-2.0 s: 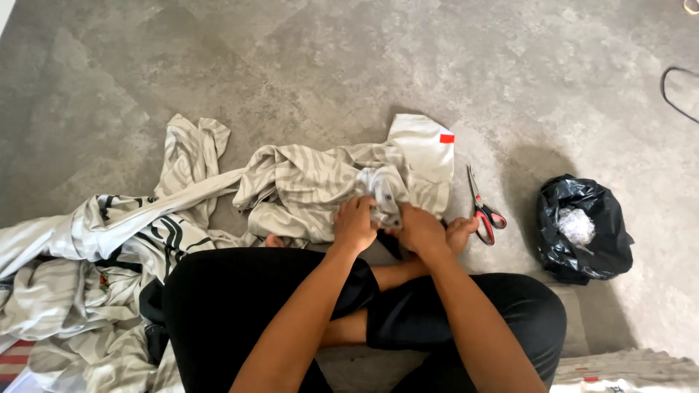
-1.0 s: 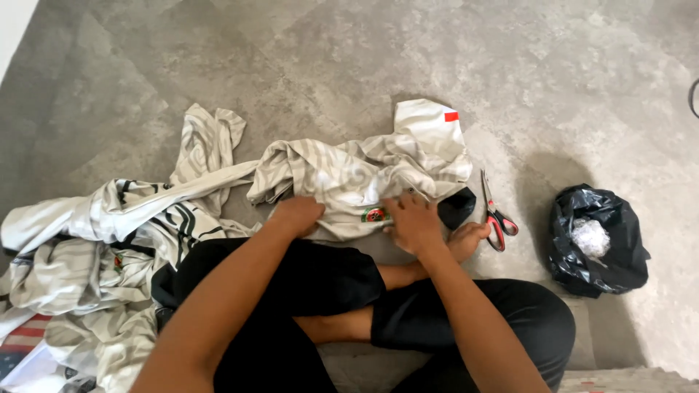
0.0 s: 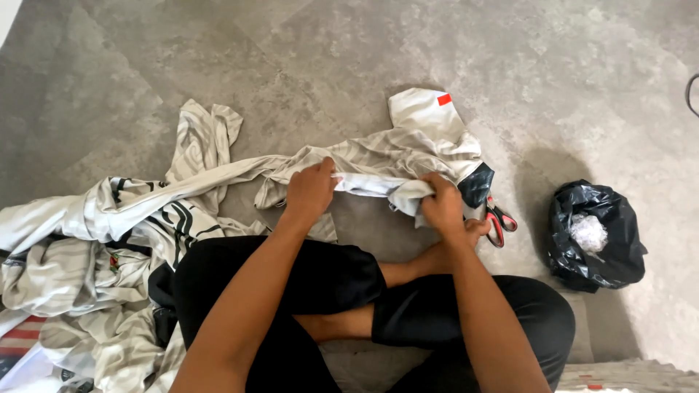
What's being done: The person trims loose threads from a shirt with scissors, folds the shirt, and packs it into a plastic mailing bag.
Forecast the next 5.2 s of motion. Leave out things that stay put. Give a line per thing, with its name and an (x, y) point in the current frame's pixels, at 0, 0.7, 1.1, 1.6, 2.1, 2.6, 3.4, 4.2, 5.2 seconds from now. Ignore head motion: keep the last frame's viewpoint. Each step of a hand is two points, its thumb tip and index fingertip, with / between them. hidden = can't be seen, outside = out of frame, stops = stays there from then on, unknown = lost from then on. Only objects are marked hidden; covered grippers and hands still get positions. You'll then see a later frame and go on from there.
beige patterned polo shirt with black collar: (377, 164) (374, 165) (374, 163) (376, 161) (375, 160) (375, 161) (372, 171) (371, 183) (343, 167)
left hand: (337, 179)/(330, 171) (378, 211)/(375, 195) (368, 197)/(370, 195) (365, 191)/(366, 189) (378, 212)/(374, 195) (363, 202)/(364, 194) (326, 201)/(324, 193) (242, 196)/(243, 192) (310, 183)/(308, 164)
right hand: (430, 196)/(419, 179) (405, 203)/(392, 197) (397, 206)/(392, 185) (384, 205)/(380, 191) (397, 203)/(397, 181) (417, 190)/(413, 175) (401, 229)/(407, 199) (471, 192)/(470, 182) (422, 195)/(419, 188)

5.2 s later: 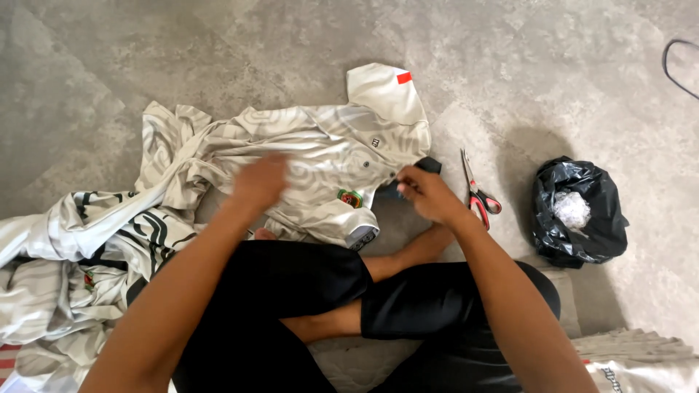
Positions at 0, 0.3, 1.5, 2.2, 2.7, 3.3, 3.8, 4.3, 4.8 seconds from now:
beige patterned polo shirt with black collar: (317, 164) (313, 159) (302, 161) (301, 159) (301, 160) (299, 161) (298, 160) (299, 160) (302, 165)
left hand: (285, 183)/(281, 163) (391, 185)/(393, 168) (366, 190)/(356, 206) (334, 160)/(345, 163) (344, 177)/(337, 167) (340, 178)/(340, 170) (357, 184)/(344, 162) (346, 174)/(351, 162) (367, 202)/(371, 180)
right hand: (400, 186)/(397, 180) (392, 187)/(389, 170) (377, 193)/(382, 145) (379, 190)/(376, 170) (411, 153)/(411, 152) (419, 147)/(420, 147) (422, 151)/(424, 151) (432, 149)/(434, 150) (452, 150)/(451, 149)

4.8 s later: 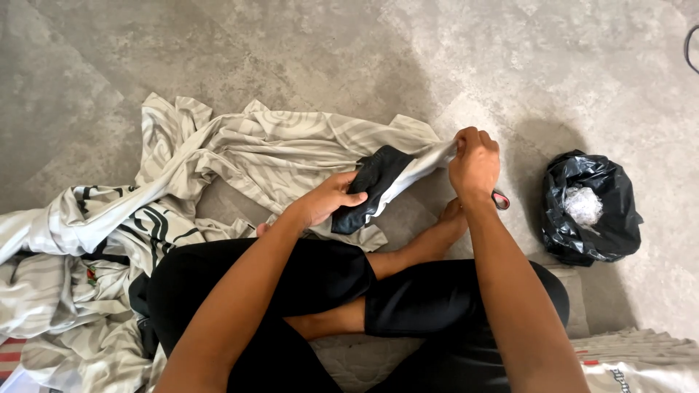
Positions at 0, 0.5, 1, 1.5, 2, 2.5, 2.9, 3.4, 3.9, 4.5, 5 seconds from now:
left hand: (373, 199)/(377, 176) (388, 257)/(392, 218) (371, 200)/(358, 193) (353, 170)/(350, 163) (331, 156)/(334, 162) (357, 181)/(351, 156) (355, 183)/(357, 181) (353, 190)/(368, 176) (347, 192)/(360, 183) (340, 174)/(353, 166) (327, 181)/(336, 161)
right hand: (461, 145)/(461, 143) (390, 207)/(403, 181) (419, 175)/(417, 158) (418, 164)/(410, 152) (414, 169)/(412, 169) (426, 183)/(416, 165) (416, 180)/(409, 164) (398, 200)/(394, 184) (392, 216)/(385, 193) (412, 185)/(413, 177) (408, 189)/(411, 169)

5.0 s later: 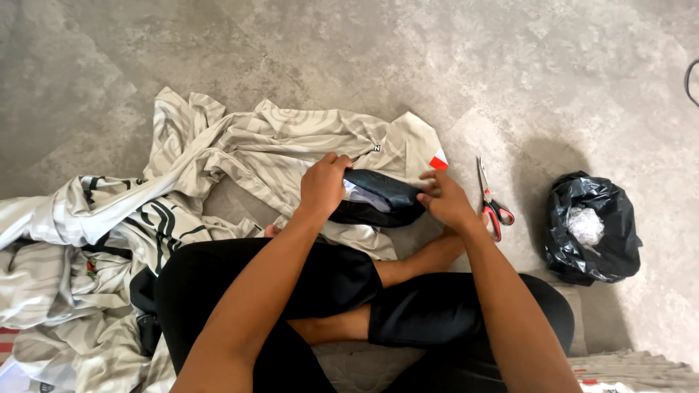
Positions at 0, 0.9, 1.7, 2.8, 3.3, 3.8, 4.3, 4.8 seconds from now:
left hand: (337, 185)/(347, 167) (331, 171)/(339, 159) (341, 171)/(340, 149) (385, 226)/(401, 223) (385, 225)/(379, 203) (376, 204)/(381, 192) (384, 236)/(387, 192) (384, 216)/(384, 203)
right hand: (416, 198)/(420, 178) (404, 203)/(420, 181) (417, 198)/(420, 173) (432, 193)/(438, 179) (419, 192)/(440, 164) (434, 175)/(442, 157) (436, 171)/(443, 158) (429, 168)/(441, 168)

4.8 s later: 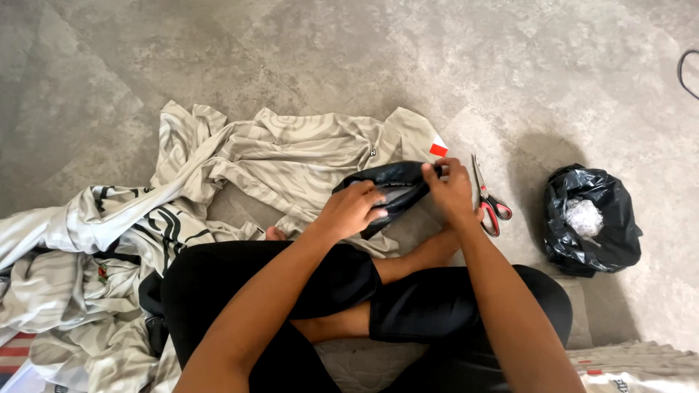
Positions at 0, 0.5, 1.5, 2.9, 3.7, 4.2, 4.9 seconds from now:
left hand: (382, 212)/(382, 199) (365, 195)/(364, 175) (366, 191)/(372, 180) (366, 185)/(369, 185) (362, 189)/(369, 188) (356, 194)/(369, 186) (355, 187)/(364, 181)
right hand: (424, 164)/(437, 164) (415, 193)/(418, 175) (394, 203)/(390, 185) (392, 193)/(389, 179) (392, 199)/(391, 190) (394, 200)/(393, 191) (399, 195)/(395, 188)

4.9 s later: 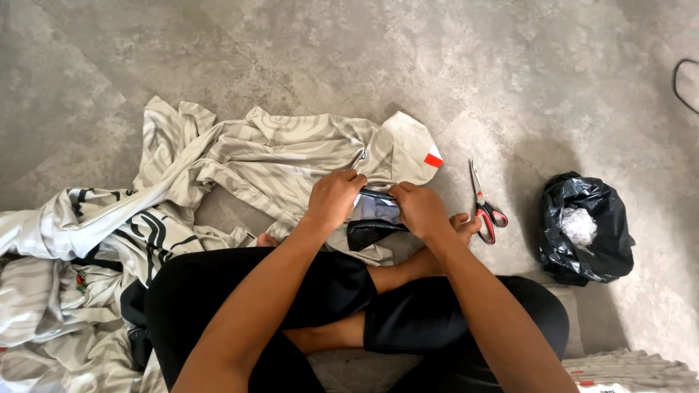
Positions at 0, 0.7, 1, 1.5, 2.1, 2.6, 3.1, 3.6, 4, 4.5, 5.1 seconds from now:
left hand: (350, 192)/(359, 186) (358, 195)/(359, 184) (364, 199)/(363, 177) (363, 193)/(363, 185) (350, 193)/(356, 181) (373, 201)/(375, 182) (374, 189)/(371, 186) (356, 182)/(356, 182) (349, 179)/(347, 176) (381, 214)/(378, 206) (365, 207)/(367, 196)
right hand: (394, 202)/(390, 195) (401, 197)/(396, 189) (416, 191)/(415, 182) (426, 186)/(426, 176) (424, 188)/(423, 182) (408, 198)/(407, 190) (398, 199)/(400, 190) (432, 187)/(434, 180) (430, 192)/(431, 185) (432, 187)/(437, 177) (447, 189)/(452, 179)

